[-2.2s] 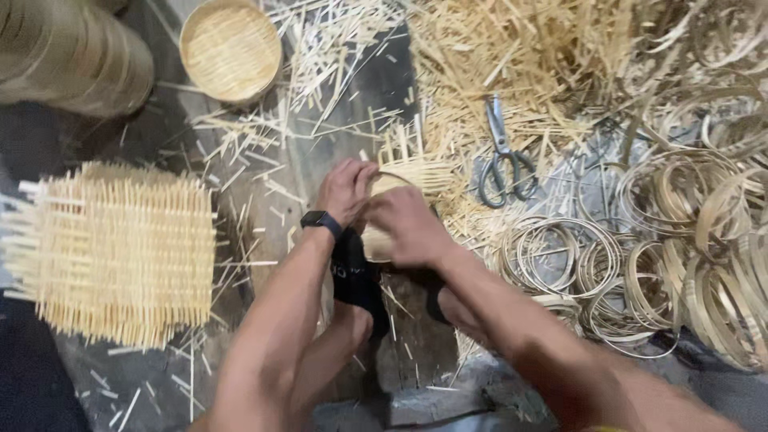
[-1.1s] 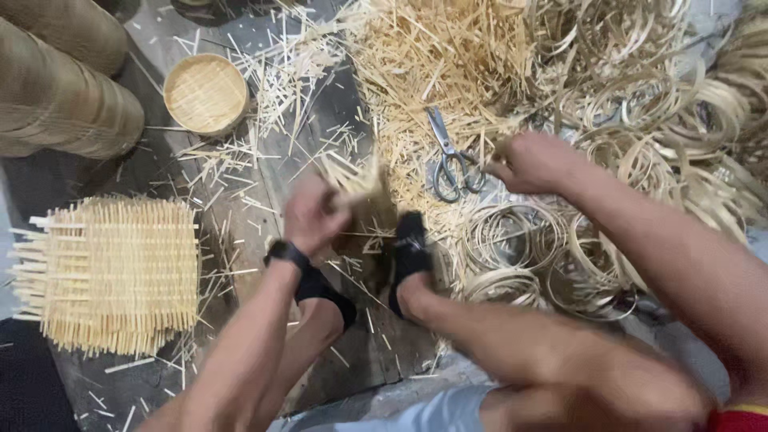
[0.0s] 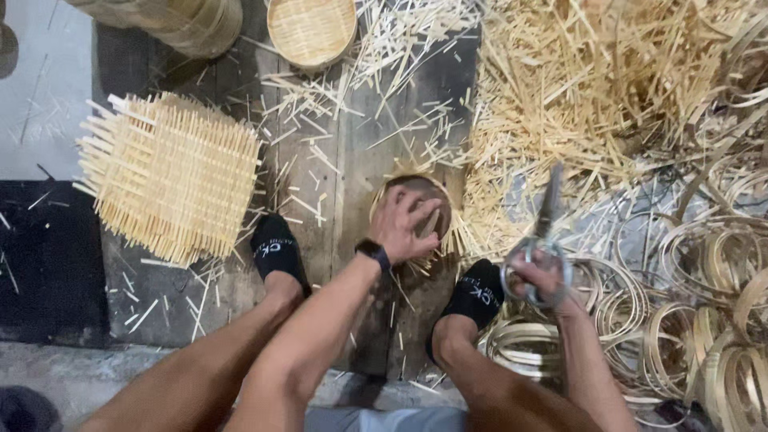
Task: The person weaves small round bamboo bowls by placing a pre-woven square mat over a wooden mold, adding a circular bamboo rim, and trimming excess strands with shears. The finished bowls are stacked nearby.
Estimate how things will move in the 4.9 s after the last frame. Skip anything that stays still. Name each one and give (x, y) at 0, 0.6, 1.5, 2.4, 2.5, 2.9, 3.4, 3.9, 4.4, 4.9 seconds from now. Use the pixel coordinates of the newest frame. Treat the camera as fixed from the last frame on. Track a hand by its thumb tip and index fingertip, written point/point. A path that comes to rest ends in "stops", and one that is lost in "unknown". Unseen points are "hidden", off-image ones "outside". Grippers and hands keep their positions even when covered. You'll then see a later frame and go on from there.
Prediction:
large metal shears: (540, 240) (492, 238) (493, 216) (478, 208) (476, 208) (483, 211) (480, 211) (479, 213) (477, 208) (470, 205)
round wooden mold: (416, 210) (414, 214) (427, 218) (421, 218) (421, 217) (420, 216) (411, 213) (417, 218) (417, 213) (426, 222)
left hand: (432, 239)/(437, 200) (424, 240)/(400, 190) (417, 247)/(426, 194) (413, 237)/(409, 194) (414, 237)/(410, 195) (410, 236)/(410, 195) (425, 243)/(393, 186) (413, 247)/(412, 192) (433, 240)/(407, 189) (417, 243)/(429, 194)
right hand: (514, 261)/(516, 252) (475, 255)/(478, 271) (504, 230)/(523, 221) (497, 220)/(510, 214) (486, 226)/(510, 214) (494, 227)/(514, 221) (494, 225)/(511, 216) (485, 233)/(512, 218) (485, 230)/(513, 215) (485, 224)/(509, 213)

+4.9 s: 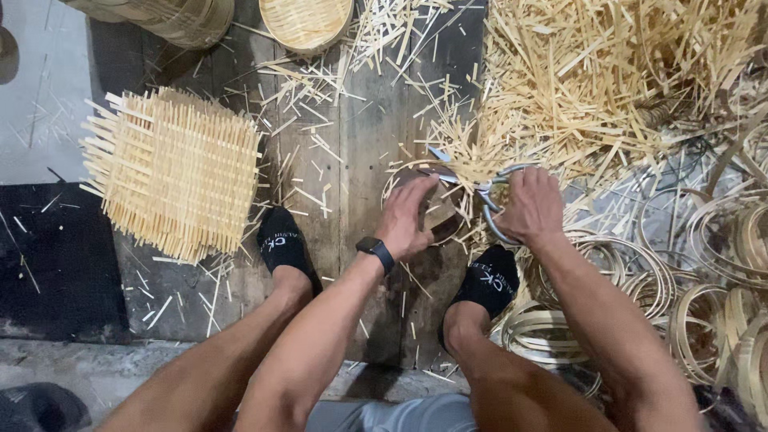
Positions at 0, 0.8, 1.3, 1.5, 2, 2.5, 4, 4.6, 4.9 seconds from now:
large metal shears: (480, 187) (558, 171) (561, 164) stops
round wooden mold: (434, 209) (420, 212) (434, 217) (434, 217) (434, 217) (434, 217) (450, 196) (510, 222) (509, 220)
round woven bamboo bowl: (432, 206) (425, 209) (443, 210) (442, 211) (434, 215) (433, 220) hidden (386, 196) (399, 151)
left hand: (426, 230)/(436, 178) (416, 182)/(405, 162) (440, 177)/(438, 169) (441, 175)/(440, 167) (395, 196)/(389, 192) (400, 199)/(396, 195) (419, 167)/(419, 179) (409, 203)/(389, 183) (382, 203)/(400, 184)
right hand: (497, 206)/(522, 193) (526, 198)/(570, 186) (465, 207)/(469, 201) (465, 205)/(472, 205) (509, 197)/(531, 181) (470, 216)/(469, 218) (431, 222)/(451, 204) (519, 238)/(519, 223) (519, 237)/(518, 225)

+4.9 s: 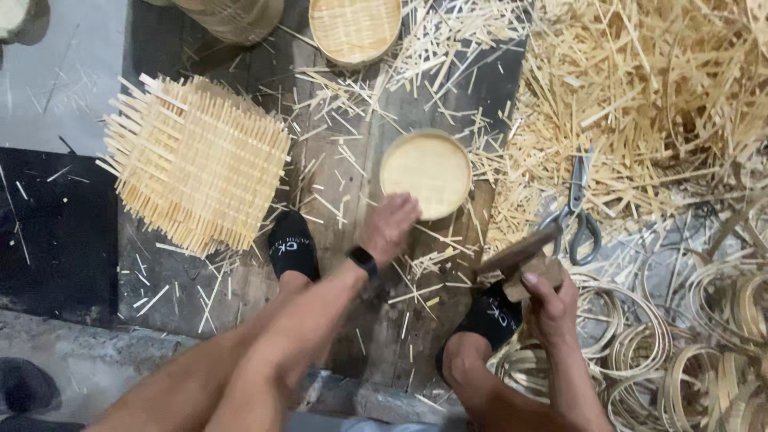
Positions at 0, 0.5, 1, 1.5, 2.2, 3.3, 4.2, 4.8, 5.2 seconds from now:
round wooden mold: (524, 259) (533, 269) (495, 233) (440, 223) hidden hidden hidden hidden hidden
round woven bamboo bowl: (426, 175) outside (363, 26) stops
square woven bamboo mat: (198, 164) (198, 164) (198, 164) (198, 164) (437, 213) (443, 218) stops
thin bamboo rim hoop: hidden hidden hidden hidden hidden (607, 322) (537, 378) (492, 355) (480, 287)
left hand: (399, 222)/(420, 207) (357, 57)/(368, 40) (437, 155)/(432, 156) (322, 186)/(301, 155) (425, 282)/(445, 256) (371, 194)/(345, 174) (506, 197)/(518, 289) (437, 208)/(449, 266) (432, 199)/(462, 225)
right hand: (533, 277)/(532, 265) (540, 283)/(538, 275) (527, 249)/(507, 229) (473, 234)/(469, 235) (478, 234)/(483, 225) (619, 295)/(634, 284) (516, 322)/(504, 288) (464, 274)/(457, 267) (484, 235)/(504, 212)

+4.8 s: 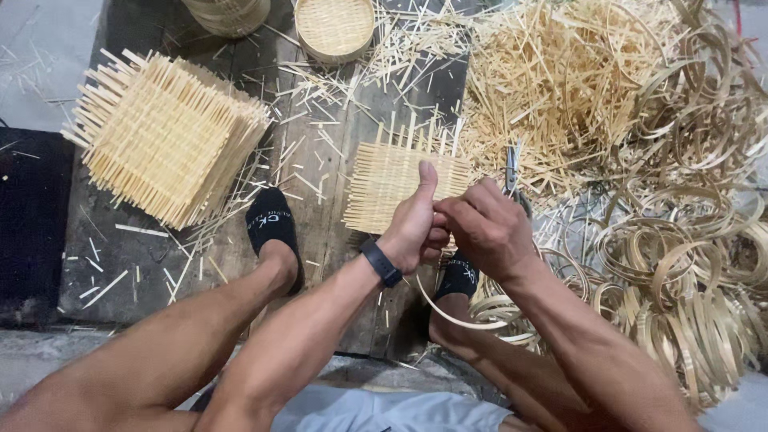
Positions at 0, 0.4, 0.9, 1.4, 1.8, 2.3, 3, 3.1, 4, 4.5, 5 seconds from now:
square woven bamboo mat: (398, 186) (398, 186) (398, 186) (398, 186) (398, 186) (398, 186) (398, 186) (398, 186) (422, 179) (409, 191) (409, 190)
thin bamboo rim hoop: (470, 276) (455, 227) (433, 214) (411, 193) (405, 193) (402, 195) (404, 196) (403, 197) (415, 188) stops
left hand: (418, 162)/(428, 213) (415, 153)/(437, 178) (405, 156)/(400, 173) (370, 153)/(373, 165) (367, 180)/(365, 174) (367, 186)/(361, 180) (366, 187)/(361, 180) (364, 188)/(358, 181) (410, 145)/(409, 146) (414, 146)/(410, 151) (412, 148)/(402, 134)
right hand: (445, 212)/(441, 203) (457, 182)/(470, 164) (495, 172)/(488, 208) (456, 196)/(457, 192) (441, 195)/(447, 186) (440, 197)/(446, 191) (440, 198)/(444, 195) (441, 198)/(446, 195) (387, 218)/(397, 180) (428, 148)/(423, 147) (434, 157)/(437, 155)

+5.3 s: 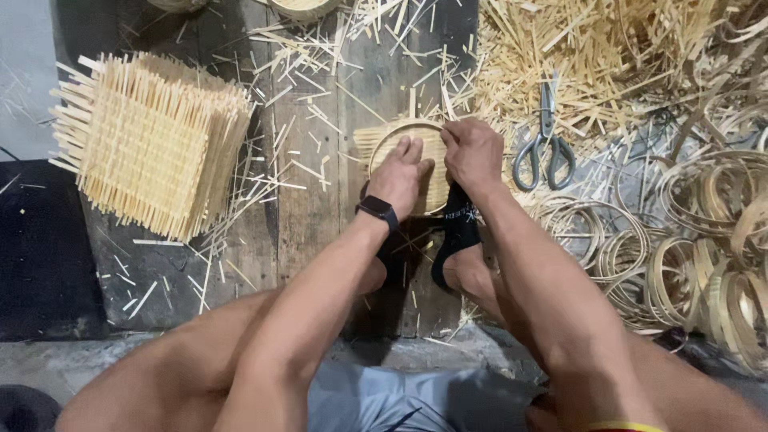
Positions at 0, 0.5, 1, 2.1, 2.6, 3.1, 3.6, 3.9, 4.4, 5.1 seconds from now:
thin bamboo rim hoop: (412, 166) (461, 192) outside hidden hidden hidden hidden hidden hidden hidden
thin bamboo rim hoop: hidden hidden hidden outside (595, 194) (541, 218) (479, 291) (487, 275) (448, 178) (417, 146)
left hand: (418, 171)/(430, 162) (432, 178)/(428, 170) (598, 192)/(614, 180) (463, 171)/(454, 156) (512, 106)/(540, 112) (468, 162)/(486, 154) (434, 102)/(444, 199) (415, 119)/(430, 196) (375, 110)/(398, 120) (355, 103)/(365, 118)
right hand: (446, 133)/(446, 127) (491, 151)/(488, 147) outside outside (656, 311)/(652, 305) (617, 238)/(666, 173) (456, 207)/(462, 202) (439, 206)/(447, 197) (547, 118)/(510, 130) (482, 153)/(488, 146)

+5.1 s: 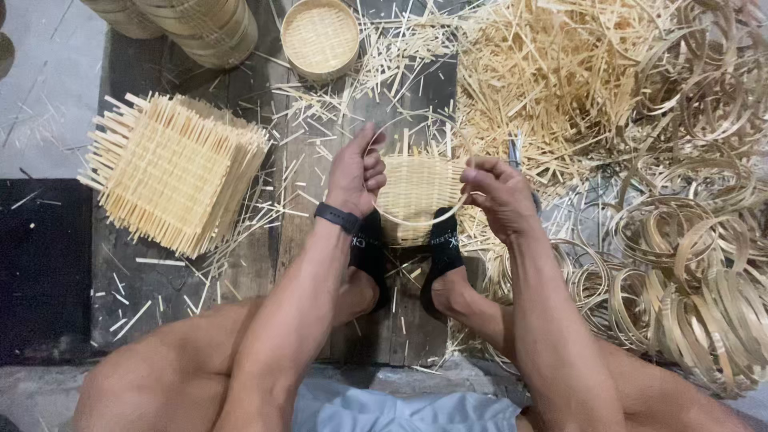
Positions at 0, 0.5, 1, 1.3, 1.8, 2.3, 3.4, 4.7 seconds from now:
large metal shears: (514, 154) (514, 154) (514, 154) (514, 154) (514, 154) (514, 154) (497, 190) (480, 218)
square woven bamboo mat: (418, 196) (418, 196) (418, 196) (418, 196) (419, 188) (399, 204) (420, 188) (416, 189)
thin bamboo rim hoop: (416, 168) (403, 198) (402, 200) (402, 202) (410, 193) (399, 198) hidden hidden
left hand: (368, 131)/(375, 144) (365, 195)/(360, 189) (362, 197)/(358, 190) (365, 191)/(361, 180) (403, 154)/(404, 155) (397, 153)/(396, 154) (398, 225)/(387, 183) (414, 217)/(394, 173)
right hand: (469, 176)/(473, 171) (440, 196)/(446, 190) (441, 196)/(447, 193) (436, 199)/(438, 190) (388, 224)/(390, 186) (414, 153)/(417, 175) (488, 220)/(514, 206) (470, 231)/(491, 231)

